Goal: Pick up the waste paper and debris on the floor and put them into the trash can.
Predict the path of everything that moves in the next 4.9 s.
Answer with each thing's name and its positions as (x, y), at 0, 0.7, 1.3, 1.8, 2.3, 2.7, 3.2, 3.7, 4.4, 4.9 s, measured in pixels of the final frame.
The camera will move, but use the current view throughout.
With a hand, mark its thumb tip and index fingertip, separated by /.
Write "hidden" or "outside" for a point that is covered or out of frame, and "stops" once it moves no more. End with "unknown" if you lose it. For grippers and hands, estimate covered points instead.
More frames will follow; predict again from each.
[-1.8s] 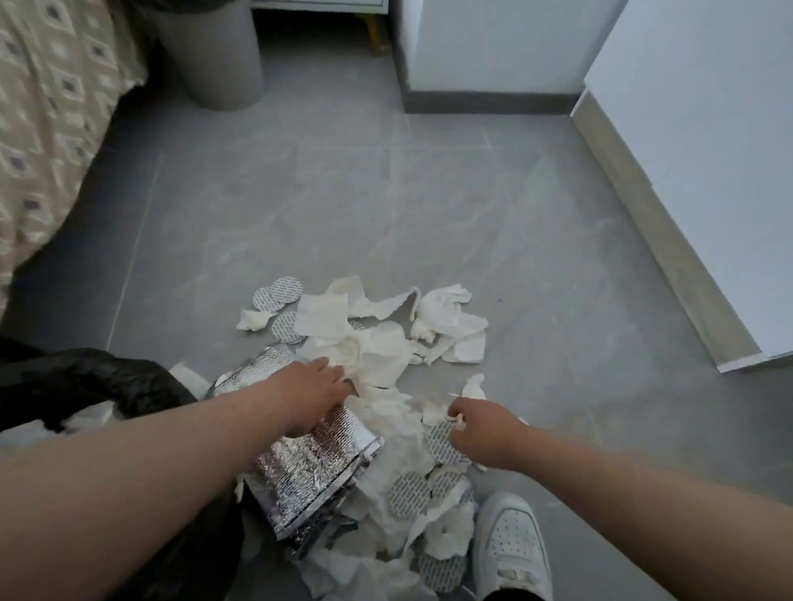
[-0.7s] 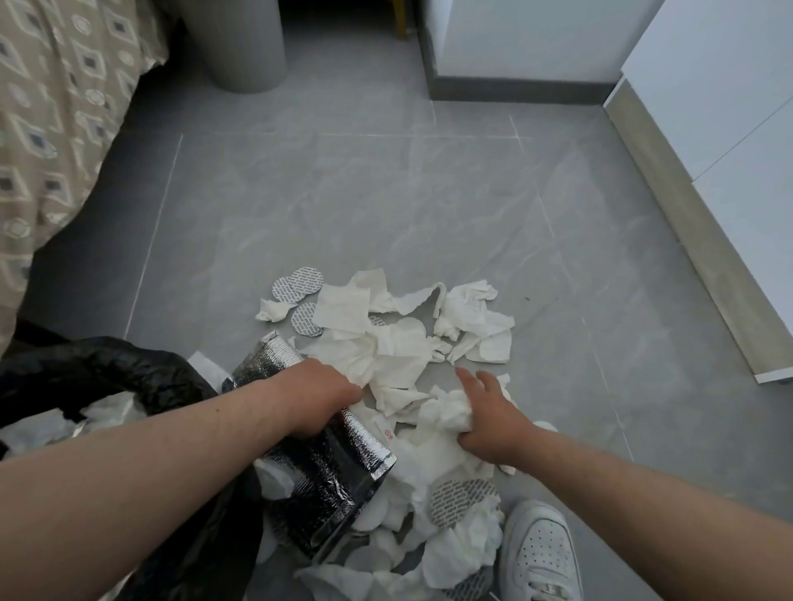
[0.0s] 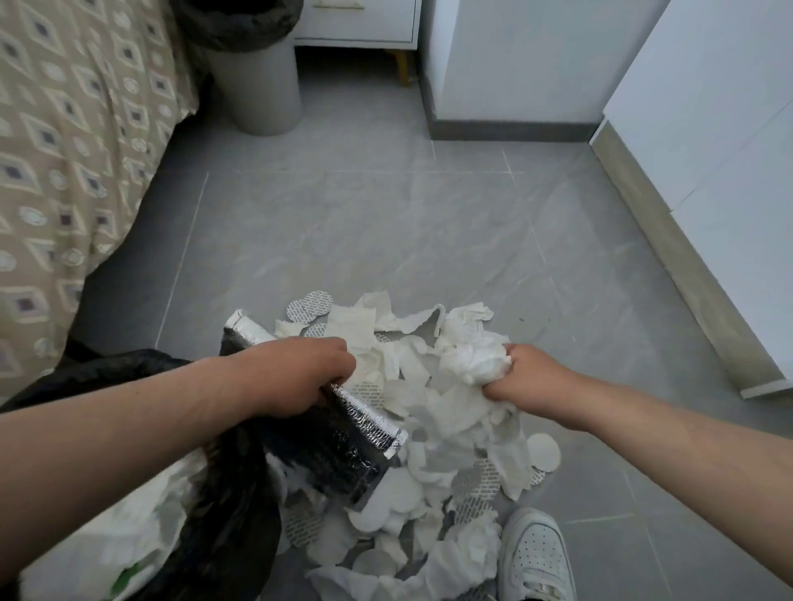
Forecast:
silver foil insulated bag: (322, 427) (91, 375) (168, 451) (125, 408) stops
large wad of white tissue: (465, 384) (332, 250) (211, 318) (41, 543) (124, 541) (137, 513) stops
bunch of tissues and round pads: hidden hidden hidden hidden hidden hidden hidden (353, 418) (360, 418) (368, 410)
left hand: (315, 385)/(331, 384) outside (60, 472)/(55, 468) outside outside outside (341, 397)/(348, 377) (391, 431)/(336, 398) (367, 429)/(357, 409) (374, 419)/(364, 384)
right hand: (491, 390)/(481, 381) (365, 268)/(346, 242) (237, 334)/(227, 311) (65, 511)/(55, 513) (143, 516)/(143, 504) (53, 582)/(47, 447) (449, 396)/(441, 387) (516, 449)/(522, 447) (507, 448)/(523, 425) (518, 450)/(518, 450)

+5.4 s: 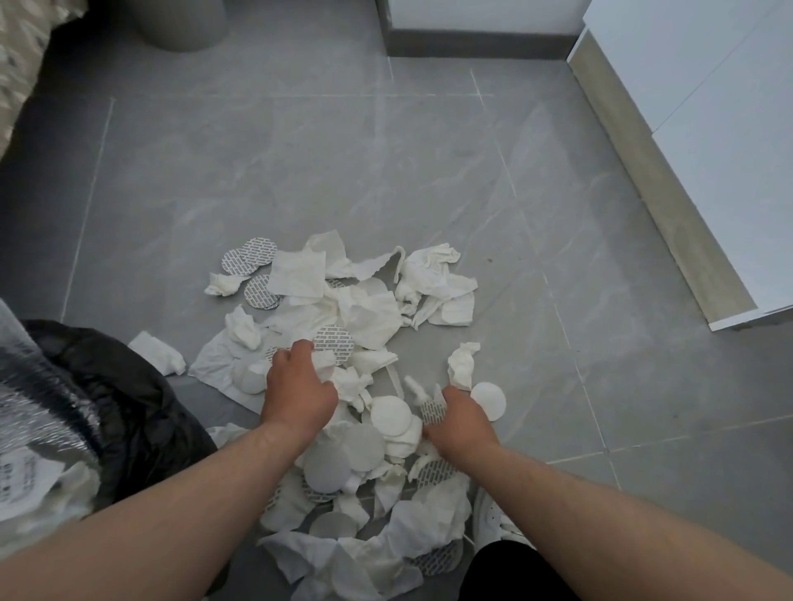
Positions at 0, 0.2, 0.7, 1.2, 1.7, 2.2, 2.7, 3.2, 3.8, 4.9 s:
bunch of tissues and round pads: (322, 366) (317, 352) (189, 243) (61, 492) (27, 506) (27, 506) hidden hidden hidden hidden
printed seal with tissue: (436, 405) (447, 393) (346, 267) (107, 400) (1, 490) (40, 450) stops
small handful of paper scraps: hidden hidden hidden hidden hidden hidden (309, 461) (327, 450) (325, 444) outside
crumpled tissues with printed seal: hidden hidden hidden hidden hidden hidden (397, 459) (408, 452) (390, 441) outside
left hand: (323, 382)/(312, 347) (320, 365)/(315, 340) (109, 239)/(103, 201) outside outside outside (355, 411)/(342, 392) (340, 454)/(325, 425) (318, 443)/(326, 435) outside
right hand: (424, 424)/(437, 411) (436, 402)/(444, 385) (303, 298)/(320, 262) (14, 443)/(58, 367) outside (114, 426)/(88, 375) (500, 383)/(502, 379) (426, 488)/(411, 415) (414, 450)/(403, 430) (40, 415)/outside

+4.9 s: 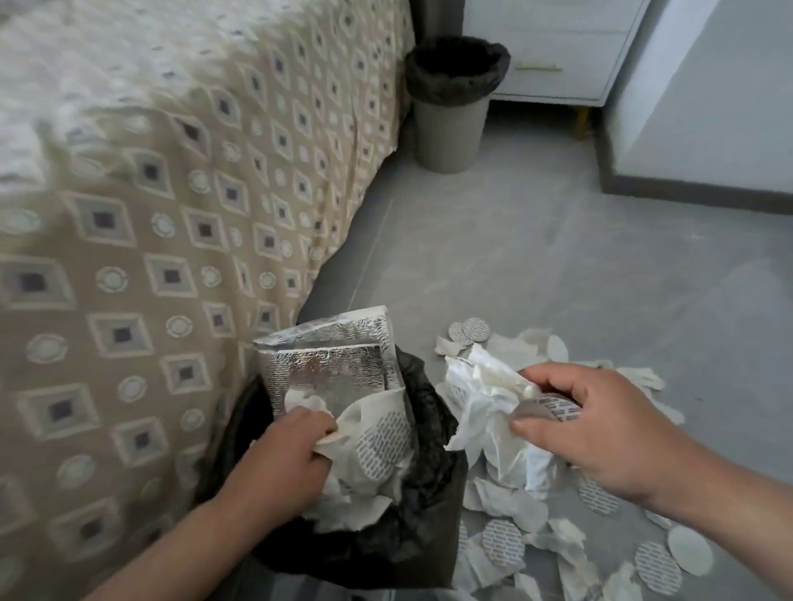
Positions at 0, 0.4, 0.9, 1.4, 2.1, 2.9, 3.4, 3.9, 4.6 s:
crumpled tissues with printed seal: (502, 415) (341, 440) (312, 456) (346, 491) (346, 491) (346, 491) (346, 491) (346, 491) hidden
tissue sheet with round seals: hidden hidden hidden (530, 413) (499, 416) (526, 428) (522, 419) (577, 366) (298, 457)
tissue scraps with printed disc: hidden hidden hidden hidden (664, 497) (638, 493) (565, 467) (634, 438) (515, 374)
left hand: (322, 449)/(334, 449) (329, 500)/(319, 418) (283, 450)/(262, 429) (535, 395)/(517, 338) (523, 467)/(534, 422) (522, 446)/(527, 443) (516, 445)/(522, 442) (564, 351)/(576, 352) (284, 419)/(283, 391)
right hand: (503, 422)/(498, 397) (355, 434)/(344, 410) (350, 486)/(318, 412) (594, 476)/(571, 421) (652, 544)/(657, 470) (663, 491)/(647, 467) (582, 483)/(566, 451) (659, 443)/(646, 422) (521, 386)/(513, 358)

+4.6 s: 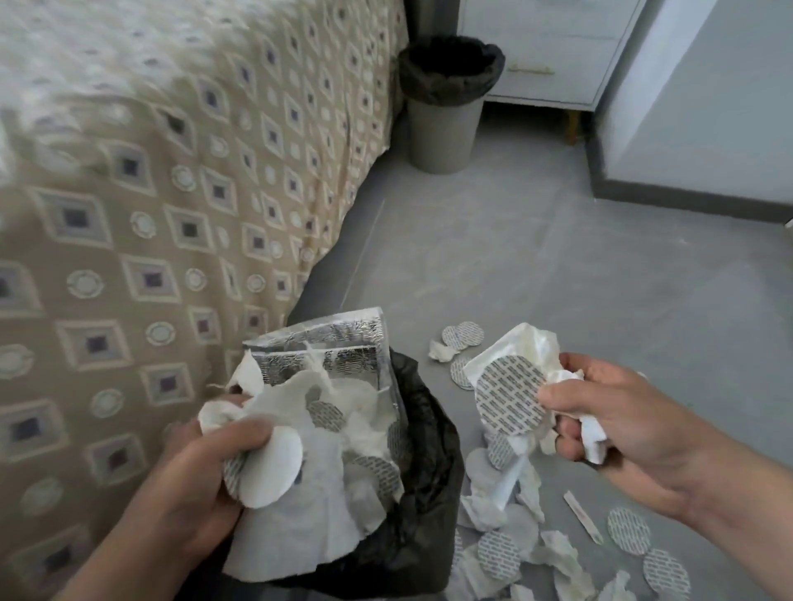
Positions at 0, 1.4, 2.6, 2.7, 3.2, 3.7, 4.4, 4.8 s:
tissue sheet with round seals: (291, 477) (314, 464) (401, 463) hidden hidden hidden hidden hidden
tissue scraps with printed disc: (520, 387) (351, 384) (354, 424) stops
bundle of tissues and printed seals: hidden hidden hidden (628, 564) (510, 528) (490, 544) (508, 489) (508, 475)
folded tissue with round seals: hidden hidden hidden outside outside outside (627, 578) outside
left hand: (277, 437)/(275, 406) (315, 474)/(324, 411) (426, 455)/(418, 351) (572, 452)/(551, 382) (576, 541)/(528, 482) (537, 564)/(509, 510) (506, 494)/(519, 473) (509, 493)/(509, 446)
right hand: (529, 401)/(519, 371) (361, 395)/(352, 375) (513, 500)/(484, 450) (614, 500)/(587, 455) (664, 597)/(669, 534) outside/(593, 570) (628, 569)/(617, 549) outside/(607, 566)

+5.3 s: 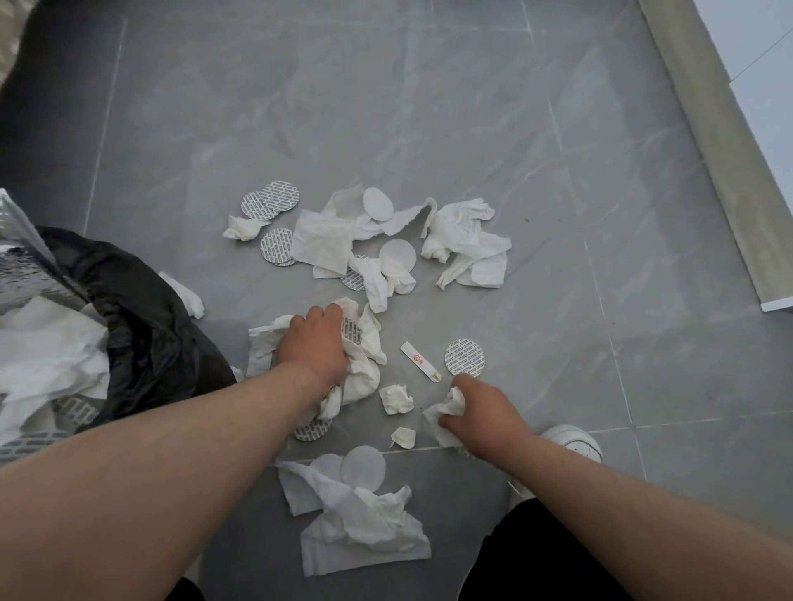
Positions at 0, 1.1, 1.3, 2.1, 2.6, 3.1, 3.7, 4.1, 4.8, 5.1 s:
bundle of tissues and printed seals: (335, 349) outside (53, 359) (30, 391) (40, 385) stops
folded tissue with round seals: (446, 415) (63, 286) (42, 311) outside (7, 394) hidden hidden hidden hidden hidden
printed round seals with scrap: hidden (298, 420) (298, 420) (298, 420) (298, 420) (298, 420) (308, 401) (307, 400) (278, 383) (263, 396)
left hand: (336, 350)/(333, 320) outside outside outside outside (62, 365)/(130, 314) (342, 409)/(303, 385) (329, 411)/(294, 389) (284, 387)/(271, 381) (273, 407)/(258, 392)
right hand: (443, 411)/(453, 403) (26, 263)/(57, 236) (1, 287)/(42, 264) outside (36, 420)/outside (456, 324)/(449, 292) (394, 373)/(442, 335) (383, 411)/(398, 355) (404, 357)/(385, 332) (365, 325)/(358, 299)

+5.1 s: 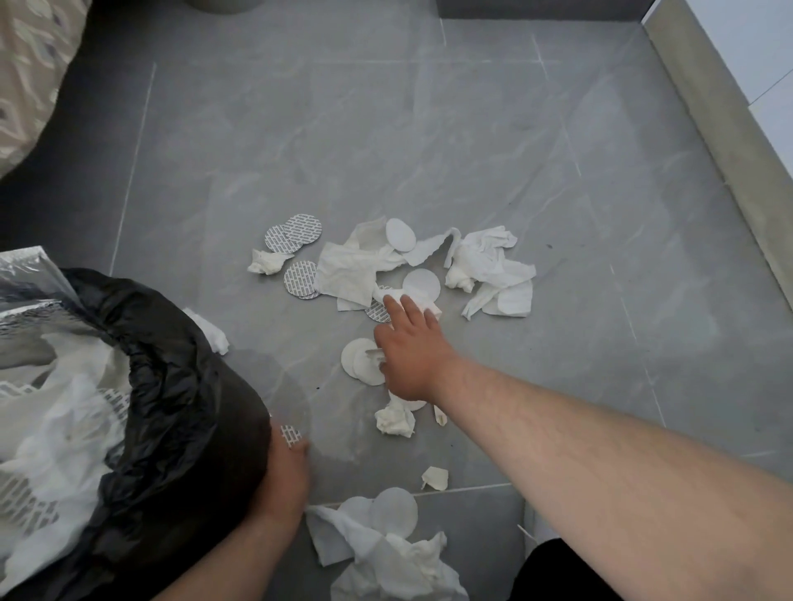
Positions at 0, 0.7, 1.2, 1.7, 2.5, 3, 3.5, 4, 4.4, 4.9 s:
printed round seals with scrap: (289, 435) (353, 394) (210, 184) outside outside outside hidden hidden hidden hidden
white disc with crumpled tissue: (403, 316) (421, 343) (395, 216) (121, 372) (34, 410) stops
trash can with black liner: (111, 427) (111, 427) (111, 427) (111, 427) (111, 427) (18, 439) (83, 386) stops
small white tissue piece: (208, 332) (208, 332) (208, 332) (208, 332) (208, 332) (208, 332) (208, 332) (208, 332) (316, 307) (367, 304)
left hand: (299, 446)/(283, 431) (370, 399)/(364, 387) (279, 194)/(261, 187) outside outside (244, 494)/(259, 431) (302, 443)/(286, 439) (302, 329)/(267, 329) (353, 322)/(312, 275) (366, 323)/(364, 300)
right hand: (392, 359)/(384, 332) (435, 357)/(434, 362) (387, 264)/(372, 254) (40, 428)/(18, 390) (176, 349)/(150, 327) (459, 320)/(450, 310) (482, 360)/(471, 351) (469, 366)/(460, 360) (452, 370)/(452, 349) (390, 412)/(382, 352)

